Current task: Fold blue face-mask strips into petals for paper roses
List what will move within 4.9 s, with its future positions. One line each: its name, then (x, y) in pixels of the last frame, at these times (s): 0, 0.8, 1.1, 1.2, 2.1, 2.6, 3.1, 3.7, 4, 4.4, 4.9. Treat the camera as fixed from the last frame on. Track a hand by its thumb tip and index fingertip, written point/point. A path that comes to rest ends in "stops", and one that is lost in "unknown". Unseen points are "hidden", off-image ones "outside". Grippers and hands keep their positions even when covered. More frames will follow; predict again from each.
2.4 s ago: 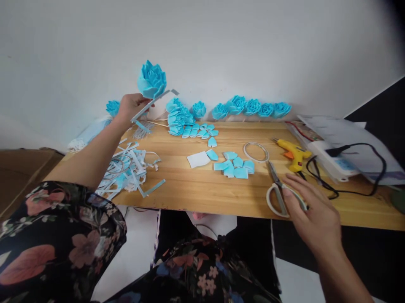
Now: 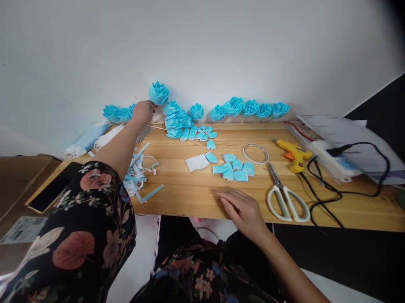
blue and white mask piece: (197, 162) (197, 162) (197, 162) (197, 162) (197, 162) (197, 162) (197, 162) (197, 162) (200, 162) (202, 157) (224, 171)
right hand: (224, 199)/(215, 195) (223, 200)/(216, 195) (223, 200)/(216, 196) (223, 200)/(216, 195) (223, 200)/(216, 195) (223, 199)/(216, 195) (223, 200)/(214, 196) (231, 208)/(222, 202) (236, 208)/(227, 202) (233, 197)/(223, 190) (227, 170)/(225, 165)

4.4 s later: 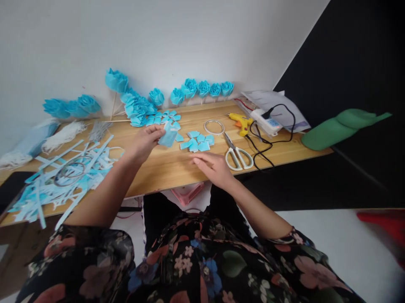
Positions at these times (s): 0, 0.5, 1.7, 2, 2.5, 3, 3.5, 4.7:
blue and white mask piece: (168, 136) (186, 142) (177, 134) (178, 134) (180, 137) (182, 132) (174, 132) (179, 135)
left hand: (165, 132)/(164, 136) (185, 136)/(182, 139) (177, 135)/(179, 137) (179, 134)/(179, 132) (179, 142)/(181, 132) (182, 136)/(182, 140) (176, 133)/(175, 140) (183, 140)/(182, 147)
right hand: (195, 160)/(187, 157) (186, 139)/(186, 136) (184, 136)/(186, 136) (185, 136)/(187, 129) (183, 138)/(186, 122) (185, 138)/(186, 123) (188, 139)/(179, 130) (186, 137)/(187, 136)

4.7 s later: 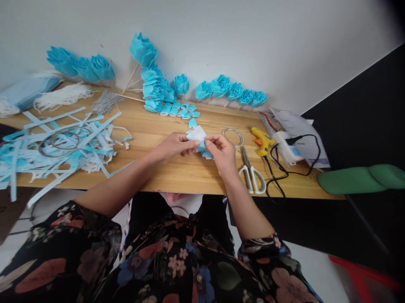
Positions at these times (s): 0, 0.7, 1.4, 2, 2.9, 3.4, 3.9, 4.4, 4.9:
blue and white mask piece: (197, 136) (197, 137) (200, 135) (201, 134) (203, 147) (199, 148) (197, 146) (197, 142) (200, 143)
left hand: (200, 143)/(196, 150) (197, 144)/(192, 151) (195, 132)/(193, 139) (200, 136)/(196, 146) (200, 142)/(194, 148) (200, 140)/(195, 146) (198, 137)/(193, 142) (197, 129)/(194, 141) (201, 140)/(194, 146)
right hand: (205, 141)/(205, 140) (201, 143)/(201, 133) (205, 140)/(204, 132) (205, 140)/(205, 131) (204, 139)/(204, 137) (207, 147)/(202, 145) (206, 144)/(202, 136) (201, 137)/(202, 143) (203, 139)/(201, 141)

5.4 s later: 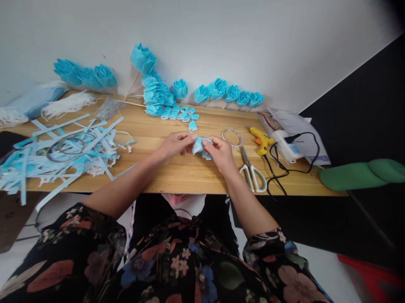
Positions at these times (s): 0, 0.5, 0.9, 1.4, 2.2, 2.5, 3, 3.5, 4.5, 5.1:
blue and white mask piece: (199, 145) (199, 145) (200, 143) (201, 146) (202, 145) (201, 145) (201, 142) (201, 141) stops
left hand: (201, 137)/(193, 146) (201, 142)/(195, 143) (198, 137)/(197, 135) (197, 141)/(200, 146) (199, 146)/(200, 133) (199, 144)/(198, 140) (199, 140)/(192, 141) (202, 140)/(195, 144) (199, 137)/(190, 143) (199, 138)/(191, 145)

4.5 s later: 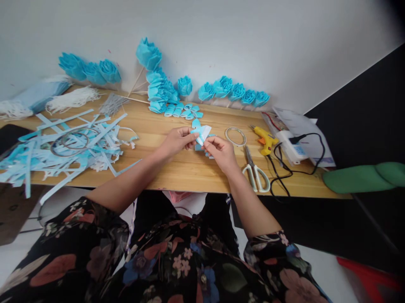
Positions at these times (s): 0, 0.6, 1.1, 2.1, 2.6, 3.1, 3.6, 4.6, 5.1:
left hand: (204, 134)/(194, 141) (203, 136)/(195, 143) (202, 128)/(195, 143) (199, 135)/(195, 142) (202, 137)/(195, 142) (202, 136)/(194, 142) (203, 137)/(201, 144) (198, 136)/(201, 141) (201, 141)/(203, 145)
right hand: (203, 142)/(203, 147) (208, 138)/(204, 139) (205, 141)/(208, 149) (208, 137)/(210, 149) (216, 134)/(208, 144) (216, 136)/(213, 139) (206, 141)/(204, 146) (209, 140)/(208, 147) (205, 141)/(205, 147)

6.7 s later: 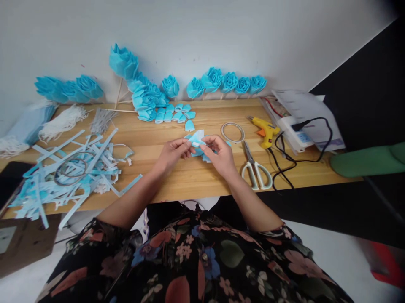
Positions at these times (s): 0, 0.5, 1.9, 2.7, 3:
blue and white mask piece: (197, 140) (193, 143) (199, 153) (198, 146) (197, 147)
right hand: (201, 146)/(202, 143) (198, 150)/(197, 151) (201, 146)/(199, 138) stops

